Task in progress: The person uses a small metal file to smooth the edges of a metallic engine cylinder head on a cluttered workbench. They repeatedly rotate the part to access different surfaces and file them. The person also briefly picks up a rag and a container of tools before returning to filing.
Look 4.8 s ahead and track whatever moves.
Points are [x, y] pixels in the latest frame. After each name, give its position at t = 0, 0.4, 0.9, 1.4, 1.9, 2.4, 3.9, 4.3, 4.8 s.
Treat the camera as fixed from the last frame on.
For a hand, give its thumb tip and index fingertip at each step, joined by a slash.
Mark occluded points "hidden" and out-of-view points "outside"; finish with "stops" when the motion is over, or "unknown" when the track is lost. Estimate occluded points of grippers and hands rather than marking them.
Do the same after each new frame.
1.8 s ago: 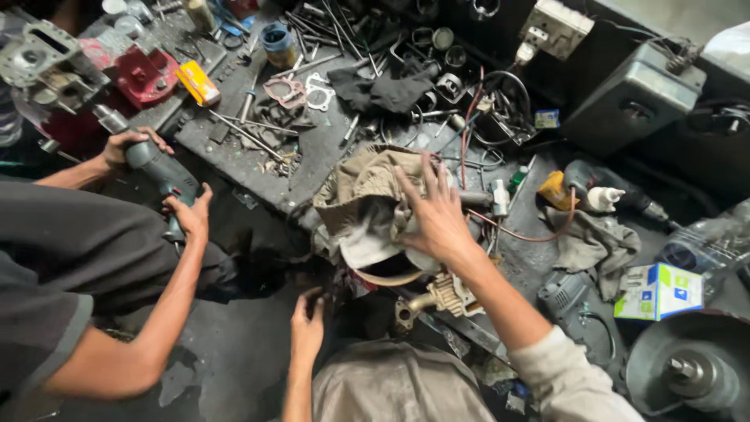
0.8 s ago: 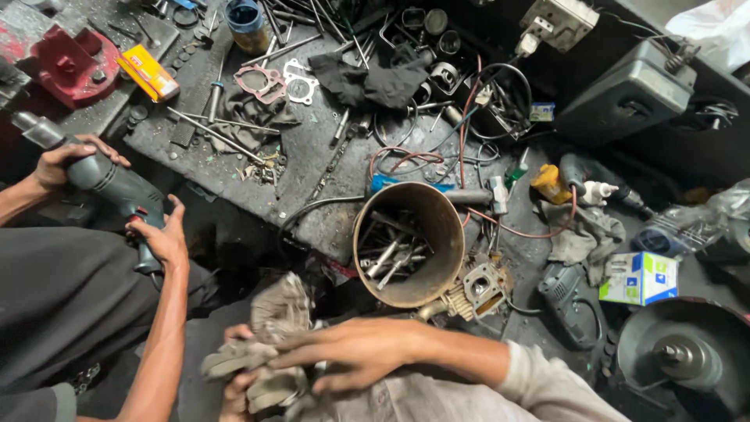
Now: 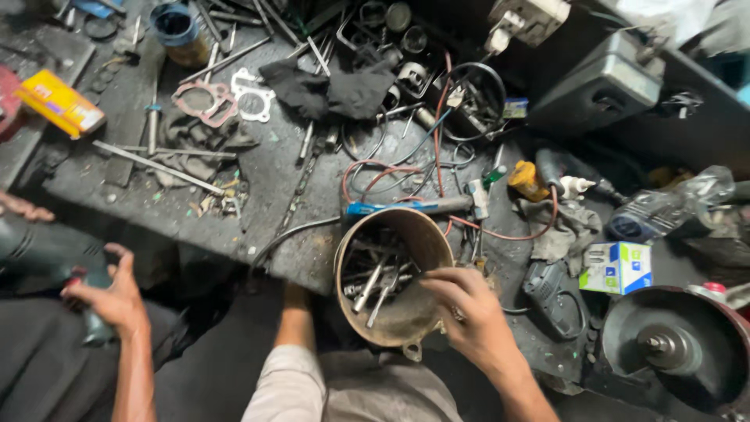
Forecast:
round rusty metal can of tools: [394, 277] [394, 277] [394, 277] [324, 325] [307, 419] outside hidden hidden hidden
left hand: [60, 289]/[50, 275] [112, 268]/[119, 233] [238, 302]/[246, 287] [288, 347]/[271, 316] outside/[240, 399] outside [227, 314]/[214, 305] outside/[211, 405] outside
right hand: [438, 304]/[427, 282] [418, 253]/[418, 253] [427, 280]/[429, 268] [415, 317]/[395, 330] [437, 298]/[425, 298] [411, 284]/[411, 275] [388, 260]/[389, 251] [275, 338]/[264, 323] outside

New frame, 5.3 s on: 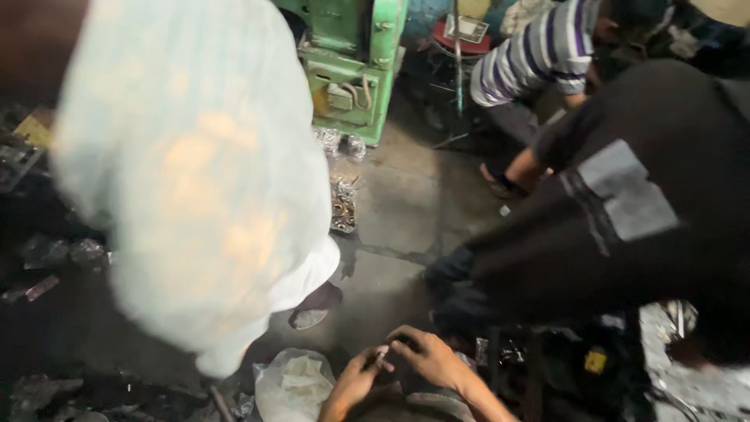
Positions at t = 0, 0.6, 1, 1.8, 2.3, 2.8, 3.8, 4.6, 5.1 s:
short steel rod bit: [382, 355] [340, 289] [310, 241] [222, 111] [194, 83] [144, 100] [48, 131] [49, 127] [50, 137]
left hand: [382, 359]/[384, 344] [345, 316]/[341, 288] [312, 245]/[310, 240] [228, 110]/[231, 114] [188, 75]/[196, 84] [116, 94]/[128, 101] [55, 131]/[63, 138] [56, 125]/[59, 131] [63, 131]/[63, 138]
right hand: [396, 347]/[392, 340] [346, 305]/[340, 297] [320, 231]/[319, 230] [242, 113]/[235, 109] [191, 78]/[190, 85] [171, 41]/[170, 49] [92, 66]/[96, 73] [19, 105]/[31, 112] outside

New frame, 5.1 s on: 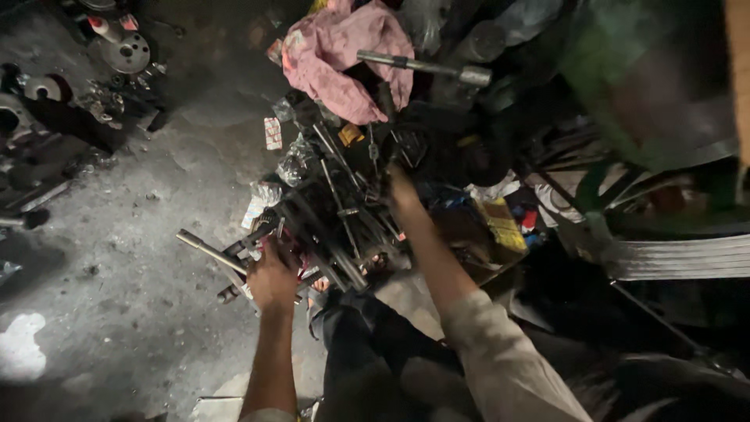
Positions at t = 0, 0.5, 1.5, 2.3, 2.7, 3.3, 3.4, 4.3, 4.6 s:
short steel rod bit: [280, 230] [259, 291] outside outside outside hidden hidden hidden outside
steel T-handle tool holder: [395, 152] [431, 226] outside outside outside outside outside outside outside
left hand: [284, 246]/[274, 243] [286, 238]/[278, 238] outside outside outside outside outside unknown
right hand: [389, 161]/[381, 169] [424, 240]/[416, 246] outside outside outside outside outside outside outside

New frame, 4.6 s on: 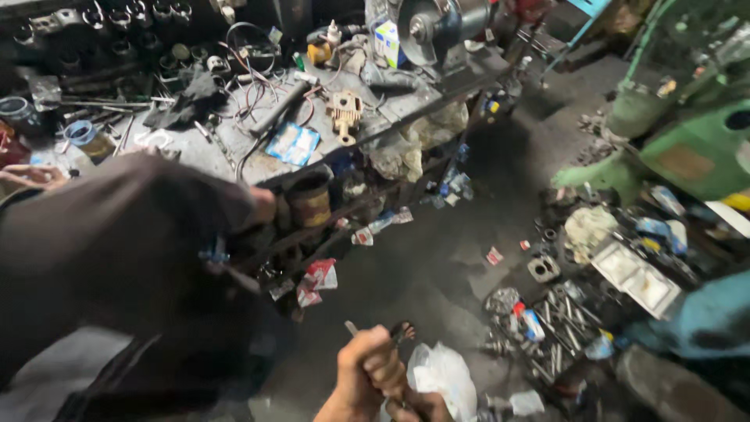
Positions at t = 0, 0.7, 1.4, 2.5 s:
short steel rod bit: [353, 329] [420, 259] [401, 215] [403, 101]
steel T-handle tool holder: [393, 393] [458, 270] [443, 238] [429, 124]
left hand: [382, 333]/[373, 358] [418, 243]/[420, 253] [417, 215]/[421, 216] [369, 247]/[367, 249]
right hand: [395, 391]/[388, 402] [458, 284]/[459, 264] [450, 243]/[439, 244] [456, 142]/[449, 133]

